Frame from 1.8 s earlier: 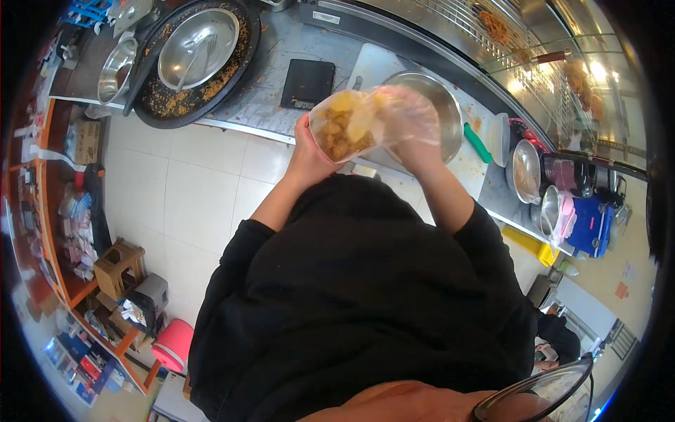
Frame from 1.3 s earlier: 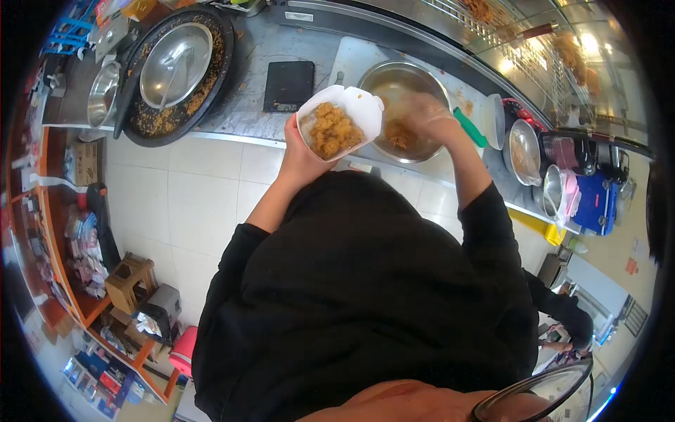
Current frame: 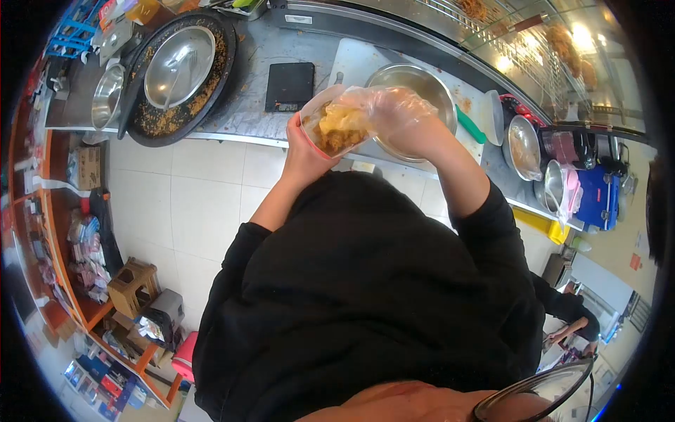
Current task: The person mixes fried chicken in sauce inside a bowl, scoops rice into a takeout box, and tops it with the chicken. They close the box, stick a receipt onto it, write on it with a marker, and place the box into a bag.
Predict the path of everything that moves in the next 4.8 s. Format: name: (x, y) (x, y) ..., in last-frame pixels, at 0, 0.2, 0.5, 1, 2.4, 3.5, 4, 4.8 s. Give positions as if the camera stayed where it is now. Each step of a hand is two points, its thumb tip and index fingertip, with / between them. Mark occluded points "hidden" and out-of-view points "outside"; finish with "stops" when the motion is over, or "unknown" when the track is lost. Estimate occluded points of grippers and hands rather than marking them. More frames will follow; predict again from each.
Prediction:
red paper takeout box: (331, 124) (332, 126) (332, 127) (329, 124) (337, 116) (335, 121) (333, 121) (318, 117)
sauced fried chicken pieces: (340, 131) (339, 134) (332, 131) (331, 129) (337, 121) (337, 124) (334, 124) (322, 122)
right hand: (361, 111)/(345, 102) (362, 110)/(356, 101) (426, 93)/(420, 92) (439, 103)/(440, 95) (402, 101)/(392, 98) (360, 95)/(354, 88) (350, 102)/(340, 90) (413, 129)/(410, 121)

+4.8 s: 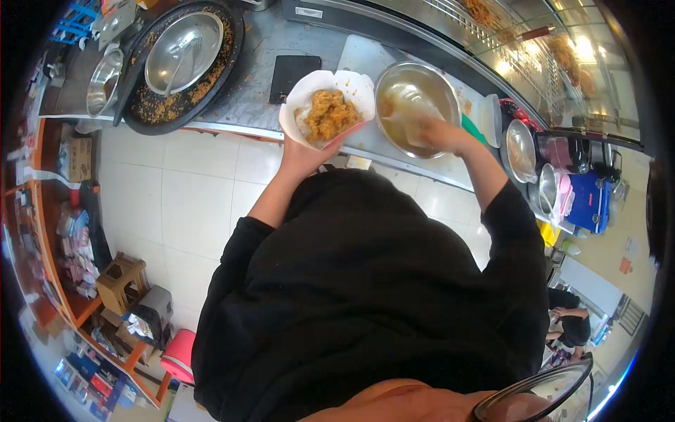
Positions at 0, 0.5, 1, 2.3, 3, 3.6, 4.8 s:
red paper takeout box: (326, 110) (301, 108) (320, 106) (306, 102) (324, 104) (319, 105) (340, 110)
sauced fried chicken pieces: (330, 115) (308, 109) (324, 109) hidden hidden hidden hidden
left hand: (340, 144)/(313, 108) (326, 143)/(309, 117) (319, 152)/(288, 101) (314, 112)/(282, 70) (334, 132)/(303, 79) (336, 124)/(311, 76) (360, 137)/(310, 95)
right hand: (419, 127)/(416, 120) (326, 164)/(346, 101) (316, 145)/(347, 91) (325, 111)/(315, 83) (325, 105)/(317, 95) (319, 88)/(317, 76) (462, 121)/(461, 103)

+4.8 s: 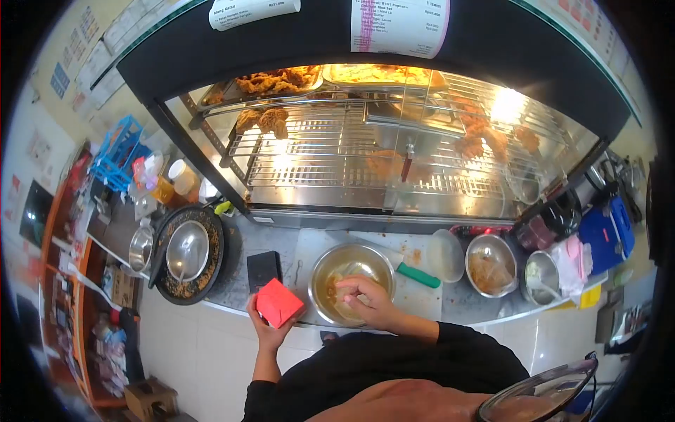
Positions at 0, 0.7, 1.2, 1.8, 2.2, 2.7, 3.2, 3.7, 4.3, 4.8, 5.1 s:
red paper takeout box: (278, 303) (278, 327) (269, 335) (258, 344) (192, 384) (125, 348) (104, 245) (107, 231) hidden hidden hidden
left hand: (297, 319)/(256, 295) (304, 334)/(253, 326) unknown
right hand: (347, 300)/(339, 287) (350, 304)/(341, 297) (351, 302)/(346, 302) (312, 331)/(300, 319) (219, 399)/(186, 360) (131, 362)/(123, 332) (102, 253)/(109, 238) (111, 244)/(108, 235) (75, 256)/(74, 256) (75, 264)/(74, 261) (70, 263)/(71, 261)

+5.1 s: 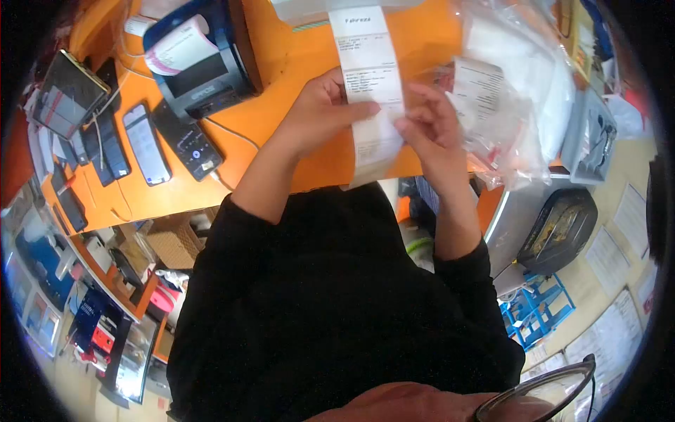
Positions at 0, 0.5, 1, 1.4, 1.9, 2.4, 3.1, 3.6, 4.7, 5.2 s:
long strip of printed labels: (371, 95) (377, 116) (382, 129) (384, 132) (384, 130) (379, 126) (371, 114) (369, 111) (503, 351) (503, 351)
white receipt sticker: hidden (382, 143) (392, 154) (391, 157) (391, 157) (391, 152) (390, 149) (390, 154) (511, 356) (474, 362)
left hand: (376, 106)/(375, 81) (379, 141)/(382, 103) (391, 182)/(395, 133) (391, 191)/(395, 138) (390, 190)/(396, 140) (392, 175)/(395, 132) (391, 177)/(398, 155) (388, 181)/(398, 152) (485, 315)/(486, 307) (469, 349)/(469, 345)
right hand: (399, 121)/(410, 89) (400, 149)/(419, 116) (412, 170)/(426, 137) (412, 176)/(424, 143) (412, 176)/(421, 145) (409, 172)/(417, 143) (403, 155)/(405, 131) (402, 150)/(408, 136) (495, 328)/(498, 325) (466, 353)/(467, 353)

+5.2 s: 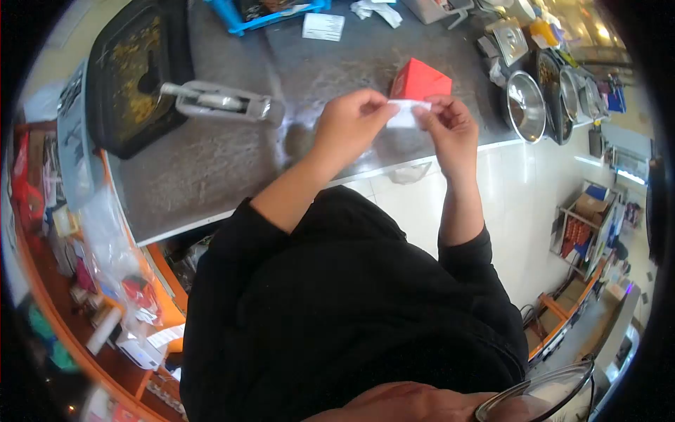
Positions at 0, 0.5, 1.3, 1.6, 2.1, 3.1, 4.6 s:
red paper takeout box: (421, 84) (426, 91) (334, 74) (334, 74) (334, 74) (357, 81) (357, 85)
white receipt sticker: (407, 114) (441, 84) (341, 67) (341, 67) (341, 67) (362, 77) (362, 82)
white marker pen: (181, 91) (181, 91) (181, 91) (173, 90) (394, 112) (418, 91) (405, 142)
left hand: (393, 113)/(384, 113) (424, 85)/(408, 62) (303, 118)/(309, 118) (282, 148)/(284, 140) (338, 152)/(334, 146) (391, 138)/(370, 126) (352, 160)/(340, 146)
right hand: (416, 111)/(423, 102) (439, 90)/(444, 88) (289, 64)/(286, 57) (171, 88)/(177, 72) (387, 74)/(364, 109) (395, 64)/(406, 75) (352, 120)/(371, 126)

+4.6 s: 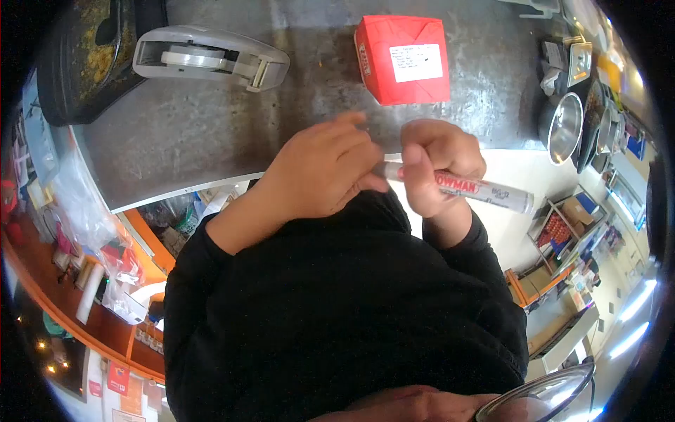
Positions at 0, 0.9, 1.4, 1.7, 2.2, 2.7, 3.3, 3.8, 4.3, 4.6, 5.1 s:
red paper takeout box: (403, 60) (403, 60) (403, 60) (403, 60) (403, 60) (402, 59) (341, 157) hidden hidden hidden hidden
white receipt sticker: (416, 62) (416, 62) (416, 62) (416, 62) (416, 62) (408, 58) (371, 155) hidden hidden hidden hidden
white marker pen: (456, 185) (134, 57) (129, 65) (129, 65) (129, 65) (129, 65) (129, 65) hidden hidden hidden hidden
strip of clear tape: hidden hidden hidden (336, 124) (363, 107) hidden hidden hidden hidden hidden hidden
small white paper scrap: hidden hidden hidden hidden hidden hidden (204, 21) (44, 261) hidden hidden hidden
left hand: (380, 188)/(367, 161) (265, 175)/(281, 162) (275, 98)/(294, 86) (269, 80)/(306, 77) (315, 77)/(329, 76) (360, 56)/(360, 43) (119, 249)/(124, 231) outside (118, 358)/(103, 338) (111, 349)/(99, 330) (105, 346)/(93, 327)
right hand: (401, 148)/(426, 168) (134, 70)/(147, 22) (231, 68)/(252, 65) (363, 151)/(375, 151) (407, 125)/(408, 123) (423, 52)/(418, 54) (181, 40)/(157, 28) (38, 262)/(39, 259) unknown

